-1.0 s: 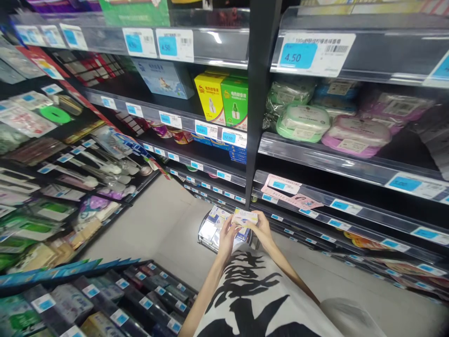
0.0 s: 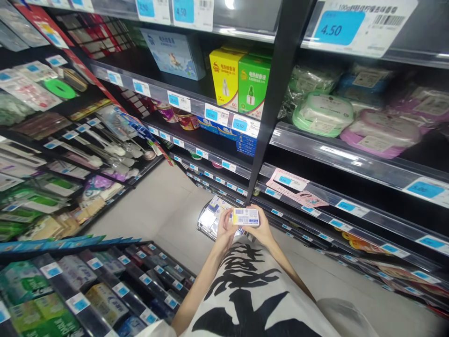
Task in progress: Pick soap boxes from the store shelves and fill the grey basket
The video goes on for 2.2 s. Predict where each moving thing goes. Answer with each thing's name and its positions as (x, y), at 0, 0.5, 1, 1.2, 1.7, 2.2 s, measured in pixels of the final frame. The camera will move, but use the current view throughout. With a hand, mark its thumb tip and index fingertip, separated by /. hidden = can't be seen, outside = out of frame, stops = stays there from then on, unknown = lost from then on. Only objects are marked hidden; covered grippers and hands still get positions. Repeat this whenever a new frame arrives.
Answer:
white and yellow soap box: (246, 217) (235, 229) (232, 236) (233, 236) (230, 230) (226, 228)
left hand: (238, 225)/(229, 209) (229, 211)/(237, 210) (239, 219)/(244, 221) (240, 218)/(243, 217) (233, 210)/(239, 215) (219, 208)/(227, 210)
right hand: (242, 227)/(249, 207) (240, 234)/(244, 228) (234, 246)/(236, 230) (234, 246)/(235, 230) (236, 233)/(242, 226) (235, 233)/(239, 226)

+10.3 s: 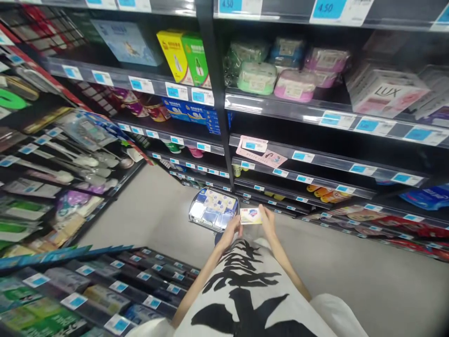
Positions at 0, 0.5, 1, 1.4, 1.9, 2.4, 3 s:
white and yellow soap box: (250, 215) (247, 216) (239, 219) (241, 218) stops
right hand: (260, 205)/(257, 213) (255, 209)/(253, 211) (244, 226)/(244, 215) (246, 222)/(247, 213) (247, 215)/(244, 220) (247, 216)/(245, 222) (251, 213)/(247, 217)

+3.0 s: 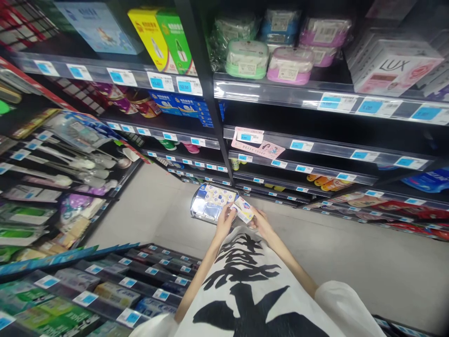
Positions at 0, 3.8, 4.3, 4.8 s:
white and yellow soap box: (243, 210) outside stops
right hand: (250, 207)/(247, 211) (235, 194)/(236, 194) (234, 214)/(232, 215) (234, 211)/(235, 204)

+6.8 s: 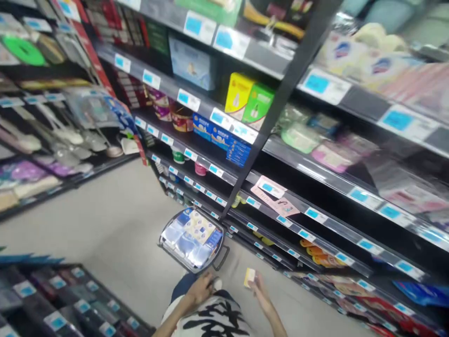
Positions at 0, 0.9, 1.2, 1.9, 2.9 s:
white and yellow soap box: (250, 278) (215, 250) (207, 249) (200, 245) (204, 244)
small roll of tape: hidden (194, 248) (184, 246) (182, 243) hidden
right hand: (249, 281)/(251, 272) (230, 254)/(221, 246) (219, 250)/(217, 238) (205, 251)/(215, 238) (212, 244)/(216, 238)

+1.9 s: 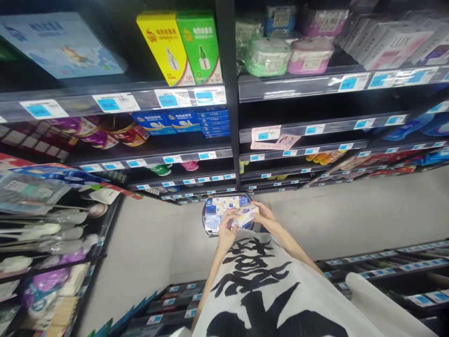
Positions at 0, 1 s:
left hand: (239, 223)/(239, 219) (251, 228)/(242, 221)

